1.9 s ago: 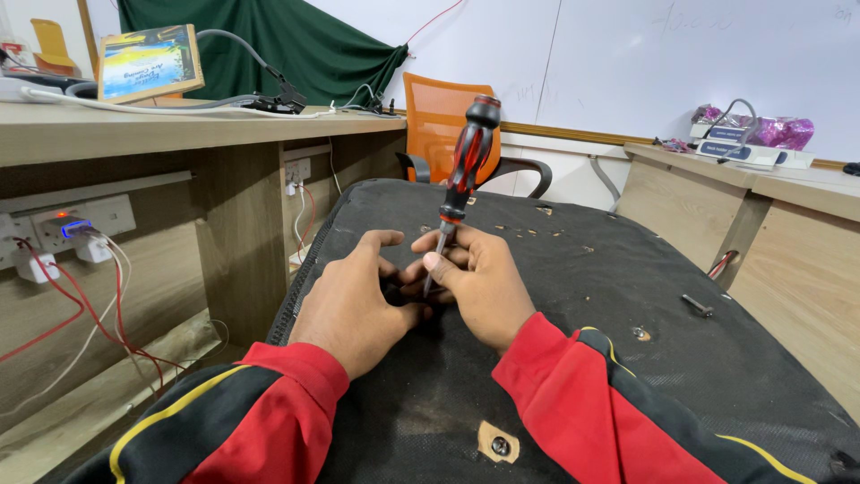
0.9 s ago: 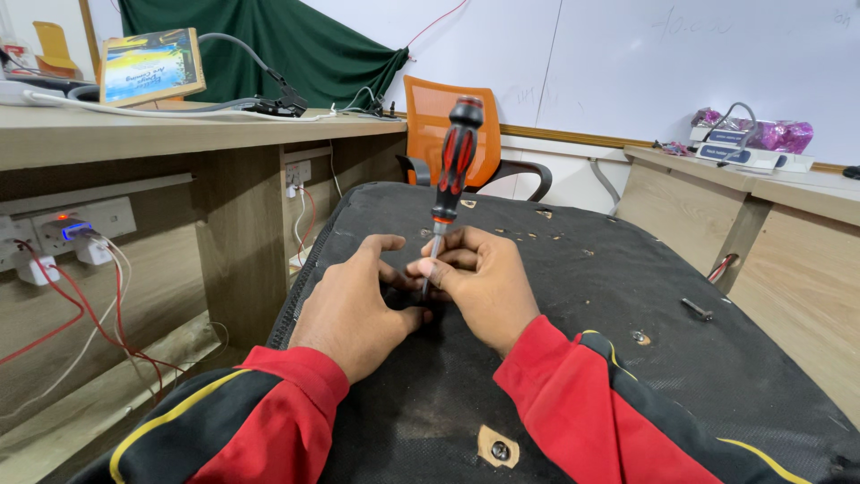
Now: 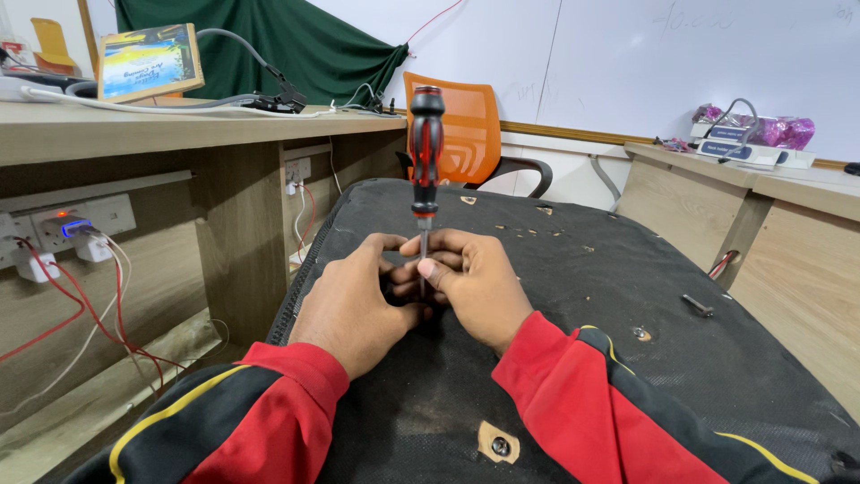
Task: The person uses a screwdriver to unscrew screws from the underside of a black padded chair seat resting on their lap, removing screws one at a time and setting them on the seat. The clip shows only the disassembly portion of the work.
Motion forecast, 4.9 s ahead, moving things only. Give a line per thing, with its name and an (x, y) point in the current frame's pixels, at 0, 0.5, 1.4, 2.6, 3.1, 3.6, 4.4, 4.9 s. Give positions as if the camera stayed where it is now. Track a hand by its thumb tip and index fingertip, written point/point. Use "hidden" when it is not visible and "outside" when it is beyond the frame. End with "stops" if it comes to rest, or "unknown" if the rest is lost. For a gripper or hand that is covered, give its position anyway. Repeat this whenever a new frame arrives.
red and black screwdriver: (425, 190) (437, 191) (426, 191) (441, 191) (446, 190) (438, 192) (436, 190) (431, 191)
left hand: (428, 307)/(405, 247) (430, 306)/(404, 238) (425, 309)/(404, 242) (426, 307)/(403, 239) (421, 309)/(403, 243) (425, 310)/(405, 249) (427, 308)/(409, 270) (424, 309)/(407, 273)

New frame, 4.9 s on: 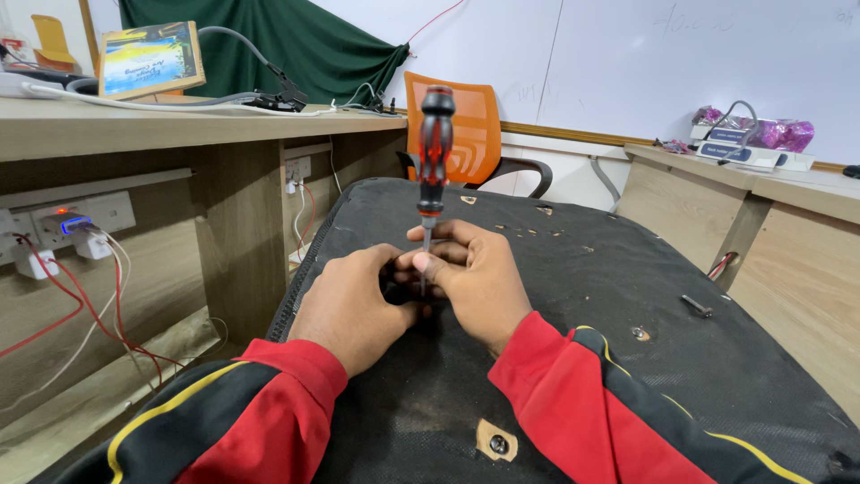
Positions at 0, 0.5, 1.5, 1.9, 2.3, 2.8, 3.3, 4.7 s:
left hand: (423, 309)/(407, 272) (420, 310)/(399, 286) (427, 308)/(408, 259) (429, 309)/(409, 261) (429, 307)/(410, 258) stops

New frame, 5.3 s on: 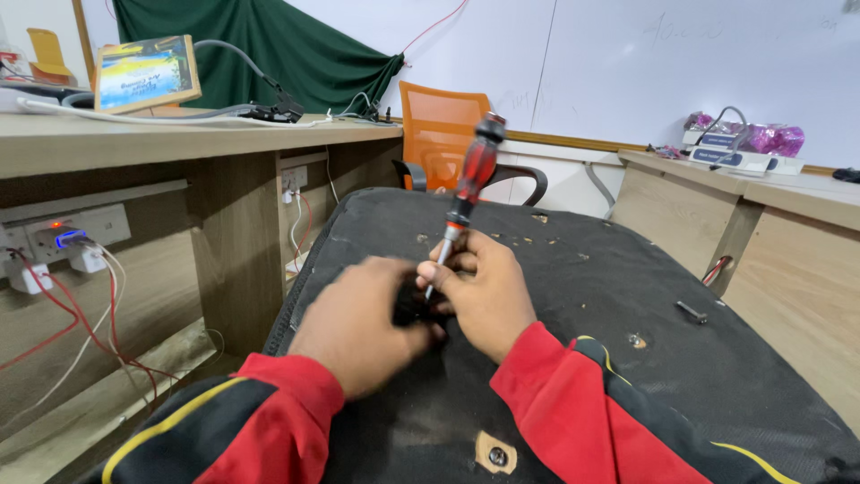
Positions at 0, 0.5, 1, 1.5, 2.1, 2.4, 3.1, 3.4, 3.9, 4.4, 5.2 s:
red and black screwdriver: (461, 208) (544, 211) (558, 226) (564, 232) (555, 229) (551, 229) (535, 229) (531, 230) (546, 238) (533, 234) (501, 234)
black padded chair seat: (533, 348) (533, 348) (533, 348) (533, 348) (533, 348) (470, 328) (468, 307) (456, 282) (465, 278) (471, 279) (483, 268)
left hand: (434, 334)/(415, 280) (479, 365)/(440, 276) (461, 324)/(462, 280) (423, 294)/(417, 258) (447, 324)/(441, 280) (456, 320)/(451, 278) (462, 338)/(457, 289) (465, 393)/(474, 307) (441, 345)/(470, 307) (452, 352)/(461, 316) (444, 357)/(439, 342)
right hand: (428, 268)/(434, 260) (508, 253)/(509, 250) (517, 267)/(517, 267) (514, 267)/(520, 268) (510, 263)/(515, 264) (509, 260)/(512, 261) (508, 260)/(507, 265) (508, 268)/(504, 274) (513, 280)/(512, 278) (505, 273)/(507, 273) (472, 269)/(471, 277)

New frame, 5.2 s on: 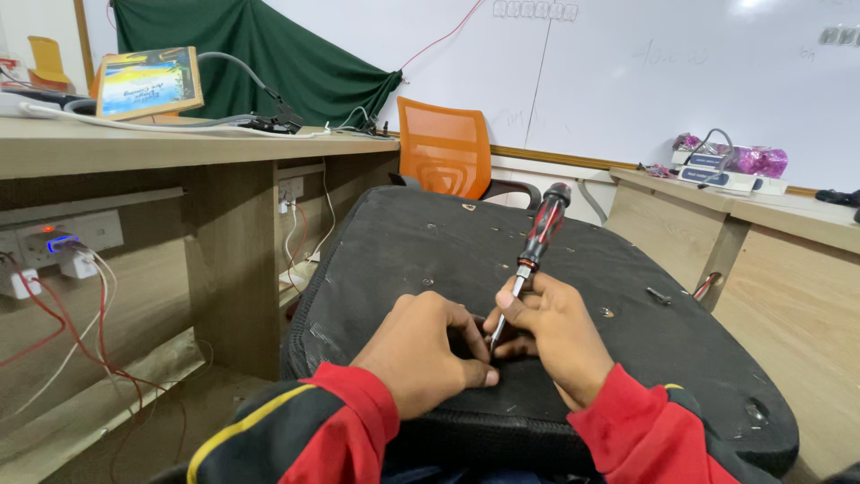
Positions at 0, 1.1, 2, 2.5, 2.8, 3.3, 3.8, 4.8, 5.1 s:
red and black screwdriver: (529, 259) (525, 256) (531, 254) (514, 257) (519, 259) (510, 259) stops
left hand: (483, 380)/(476, 365) (485, 367)/(480, 350) (485, 373)/(471, 359) (480, 358)/(479, 357) (479, 373)/(472, 361) stops
right hand: (501, 293)/(500, 301) (491, 314)/(497, 304) (490, 308)/(499, 304) (477, 319)/(490, 312) (495, 313)/(491, 310) (492, 304)/(483, 310) (485, 311)/(493, 313) (494, 305)/(492, 295) (501, 312)/(488, 295)

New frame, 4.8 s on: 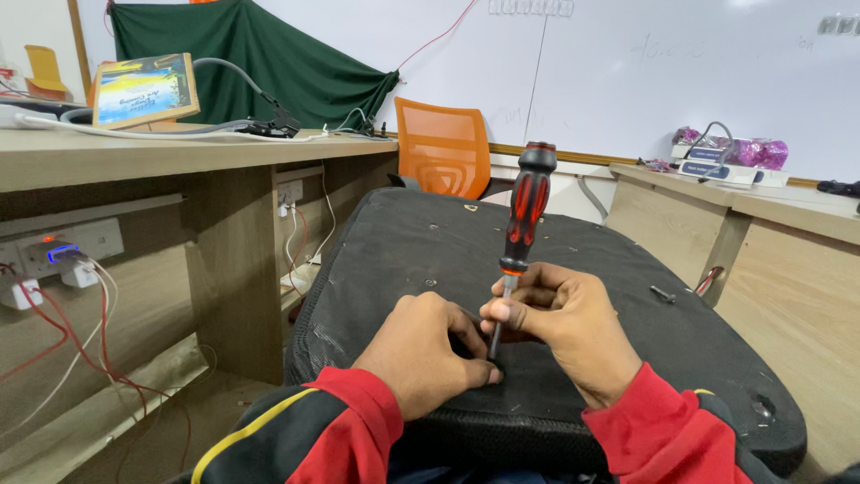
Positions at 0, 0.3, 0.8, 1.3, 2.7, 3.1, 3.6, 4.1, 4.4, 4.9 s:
right hand: (500, 306)/(497, 295) (507, 313)/(493, 295) (504, 305)/(493, 303) (517, 306)/(493, 302) (499, 307)/(494, 301) (500, 309)/(491, 307) (498, 314)/(500, 306) (511, 310)/(490, 310) (501, 308)/(493, 310) (518, 301)/(492, 299)

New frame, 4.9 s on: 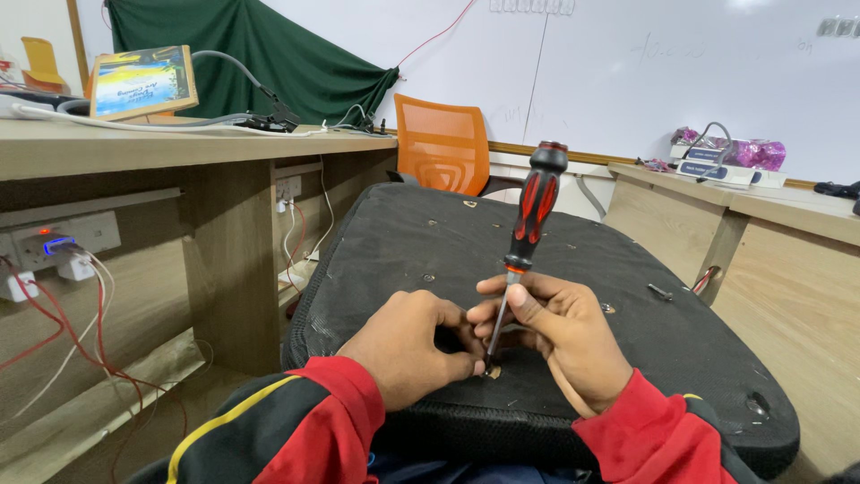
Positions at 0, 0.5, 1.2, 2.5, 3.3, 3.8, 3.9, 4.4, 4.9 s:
left hand: (475, 367)/(474, 357) (476, 366)/(469, 350) (479, 366)/(477, 349) (480, 371)/(477, 360) (486, 375)/(477, 370) (478, 356)/(478, 346) (478, 356)/(475, 347) (443, 290)/(466, 301) (446, 293)/(469, 304)
right hand: (515, 295)/(489, 293) (510, 306)/(490, 301) (491, 311)/(484, 314) (495, 311)/(486, 318) (510, 379)/(496, 370) (493, 427)/(470, 430) (480, 428)/(456, 430) outside outside

